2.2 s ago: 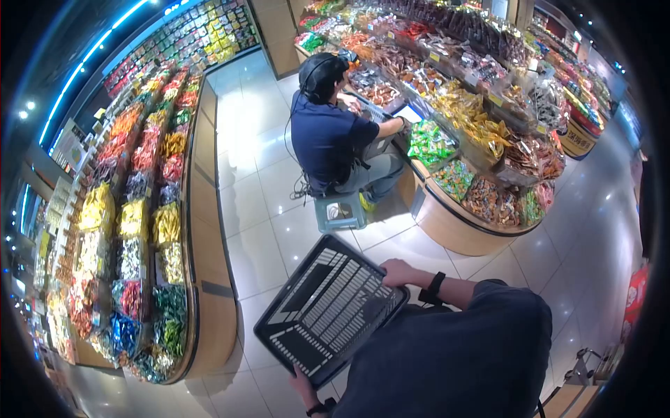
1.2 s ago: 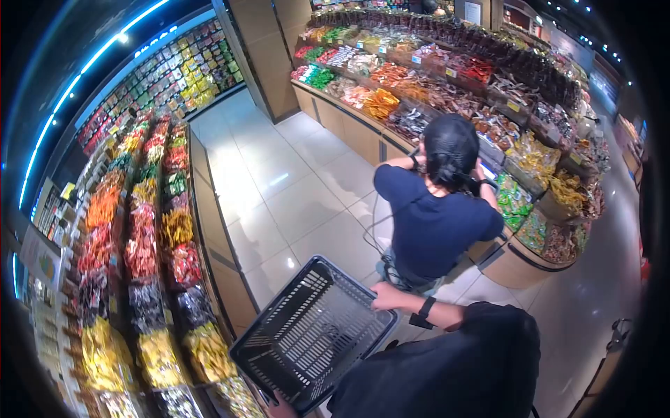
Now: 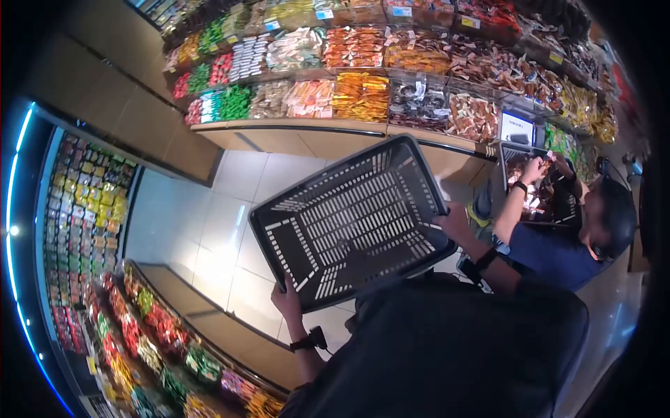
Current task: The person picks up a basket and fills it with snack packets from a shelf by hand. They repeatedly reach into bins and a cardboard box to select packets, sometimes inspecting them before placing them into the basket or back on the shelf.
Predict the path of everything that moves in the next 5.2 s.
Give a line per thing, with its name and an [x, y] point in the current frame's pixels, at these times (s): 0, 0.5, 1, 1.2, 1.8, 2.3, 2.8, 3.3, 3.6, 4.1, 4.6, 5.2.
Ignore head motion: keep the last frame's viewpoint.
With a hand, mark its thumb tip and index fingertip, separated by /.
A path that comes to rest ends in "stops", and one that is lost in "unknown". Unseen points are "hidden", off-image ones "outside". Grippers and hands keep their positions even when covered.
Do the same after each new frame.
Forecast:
black plastic shopping basket: [352, 222] [326, 119] [342, 96] stops
bunch of orange snack packets: hidden hidden hidden hidden [368, 3] [368, 3] [364, 3] outside [352, 77] [346, 110] stops
left hand: [288, 275]/[291, 285] [269, 134]/[270, 143] [293, 101]/[292, 109] stops
right hand: [434, 218]/[434, 209] [397, 140]/[400, 140] [399, 117]/[403, 116] [397, 116]/[400, 114] [400, 116]/[413, 114] [364, 6]/outside [363, 7]/outside outside [342, 60]/[344, 54] [341, 19]/[341, 10] [370, 5]/outside [366, 6]/outside

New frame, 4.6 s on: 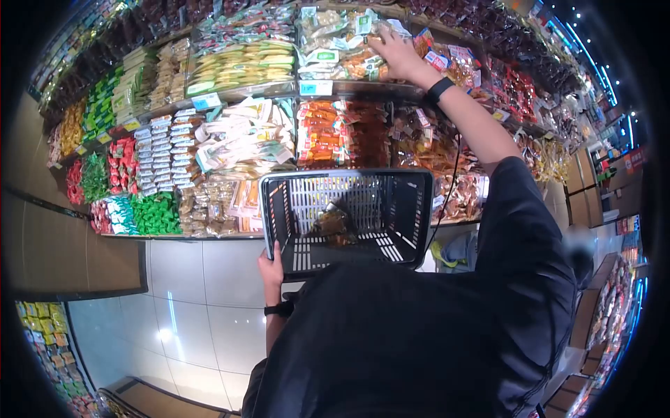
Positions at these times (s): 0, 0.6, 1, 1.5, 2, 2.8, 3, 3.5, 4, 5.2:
bunch of orange snack packets: [381, 47] [372, 49] [373, 51] [379, 53] [408, 49] [339, 223] [339, 223] [339, 223] [339, 223] hidden
bunch of orange snack packets: hidden hidden hidden [366, 68] [366, 68] [366, 68] [367, 64] [366, 63] [366, 65] [359, 211]
left hand: [276, 242]/[278, 254] [277, 243]/[278, 252] [277, 243]/[277, 253] [278, 242]/[277, 251] [277, 243]/[278, 251] [277, 244]/[278, 252] [277, 244]/[278, 255] [277, 244]/[278, 251] [275, 229]/[268, 235] [274, 222]/[269, 225]
right hand: [388, 74]/[371, 39] [382, 76]/[363, 49] [378, 72]/[364, 52] [384, 59]/[372, 49] [418, 39]/[418, 27] [392, 78]/[396, 48] [380, 75]/[378, 45] [378, 74]/[373, 54] [380, 68]/[373, 49] [376, 196]/[377, 190]

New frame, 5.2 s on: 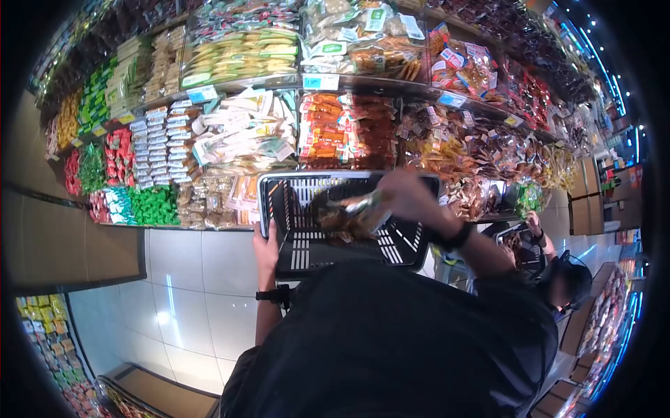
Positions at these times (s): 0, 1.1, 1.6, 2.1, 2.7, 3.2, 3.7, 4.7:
bunch of orange snack packets: [361, 213] [348, 224] [348, 224] [348, 224] [348, 224] [348, 224] [348, 224] hidden
bunch of pale snack packets with green labels: [328, 44] [329, 42] [352, 33] [338, 169] [311, 220] [311, 220] [311, 220] hidden
pale snack packet with green label: hidden hidden hidden [320, 55] [330, 58] [369, 56] [324, 224] hidden
pale snack packet with green label: hidden hidden hidden hidden hidden [323, 47] [323, 47] [346, 56]
right hand: [380, 203]/[381, 196] [336, 57]/[318, 28] [363, 30]/outside [353, 186]/[348, 146] [333, 78]/[329, 58] [364, 64]/[357, 46] [318, 65]/[320, 33] [351, 62]/[347, 46]

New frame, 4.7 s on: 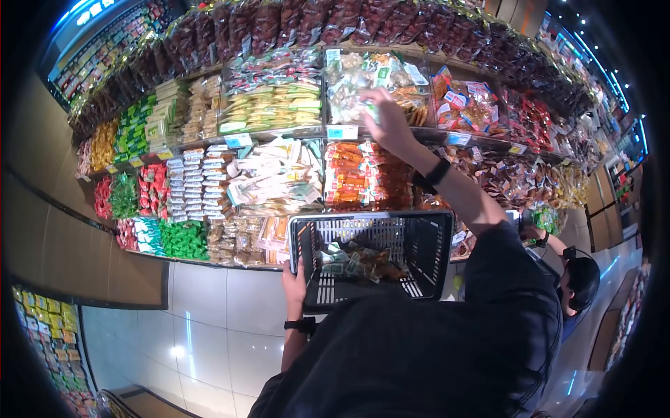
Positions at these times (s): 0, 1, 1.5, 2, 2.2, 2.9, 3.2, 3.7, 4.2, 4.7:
pale snack packet with green label: [362, 109] [361, 265] hidden hidden hidden hidden hidden hidden hidden hidden
pale snack packet with green label: [340, 94] [337, 98] [348, 99] [380, 188] [372, 192] [359, 191] [341, 209] [344, 262] hidden hidden
pale snack packet with green label: [382, 73] [382, 73] [382, 73] [382, 73] [382, 73] [379, 67] [381, 43] [372, 267] hidden hidden
pale snack packet with green label: hidden hidden hidden hidden hidden hidden hidden [398, 68] [410, 60] [369, 260]
left hand: [299, 259]/[297, 264] [299, 260]/[295, 261] [301, 259]/[290, 258] [334, 195]/[327, 190] [352, 198]/[340, 196] [342, 190]/[337, 184] [317, 219]/[310, 216] [310, 257]/[301, 249] [302, 249]/[298, 248] [300, 248]/[297, 245]
right hand: [367, 114]/[363, 101] [345, 103]/[336, 97] [358, 92]/[348, 87] [389, 167]/[384, 161] [394, 204]/[389, 195] [376, 80]/[375, 54] [389, 58]/[391, 37] [397, 146]/[384, 120] [418, 67]/[417, 60] [356, 155]/[346, 131]

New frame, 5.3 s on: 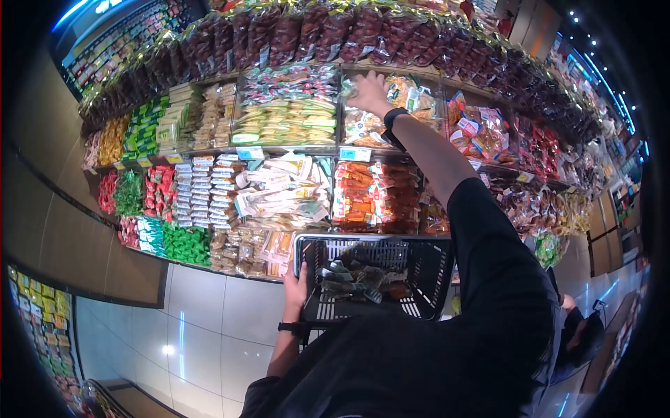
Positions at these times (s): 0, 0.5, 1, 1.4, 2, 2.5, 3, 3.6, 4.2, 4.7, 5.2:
pale snack packet with green label: [353, 89] [372, 87] [355, 276] hidden hidden hidden hidden hidden hidden hidden hidden
bunch of pale snack packets with green labels: [354, 101] [354, 101] [354, 101] [355, 94] [360, 84] [380, 166] [353, 263] stops
left hand: [304, 264]/[302, 262] [304, 264]/[301, 259] [304, 264]/[300, 260] [303, 264]/[300, 259] [304, 264]/[301, 260] [304, 263]/[300, 259] [304, 264]/[299, 258] [304, 264]/[301, 262] [305, 274]/[299, 269] [302, 273]/[298, 277] [304, 272]/[303, 285]
right hand: [348, 108]/[359, 83] [360, 100]/[359, 95] [349, 120]/[360, 95] [346, 116]/[360, 80] [353, 90]/[359, 73] [378, 166]/[372, 148] [422, 103]/[417, 94] [441, 91]/[444, 83] [435, 257]/[445, 239] [441, 275]/[452, 269] [443, 275]/[451, 271]

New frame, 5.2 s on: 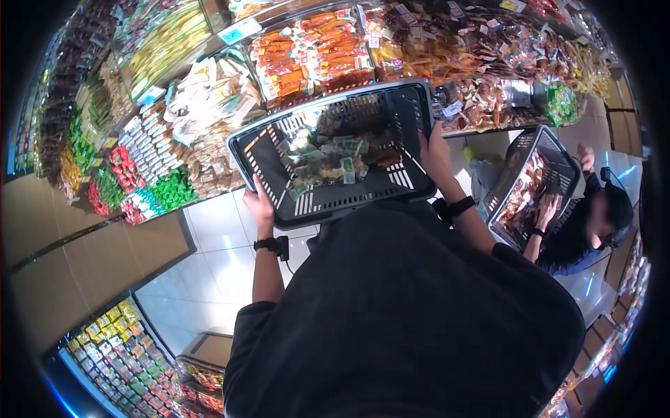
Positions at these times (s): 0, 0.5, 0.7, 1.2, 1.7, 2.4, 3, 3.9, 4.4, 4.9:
left hand: [254, 174]/[262, 186] [263, 178]/[264, 183] [273, 178]/[260, 172] [319, 189]/[325, 168] [321, 190]/[325, 171] [321, 190]/[325, 171] [318, 194]/[326, 174] [336, 184]/[337, 167] [352, 180]/[348, 160] [348, 186]/[346, 168]
right hand: [421, 134]/[433, 127] [417, 136]/[423, 117] [361, 157]/[365, 150] [341, 176]/[332, 175] [347, 146]/[346, 132] [367, 136]/[370, 132] [339, 129]/[348, 120] [333, 144]/[336, 126] [370, 113]/[378, 98] [340, 144]/[340, 138]

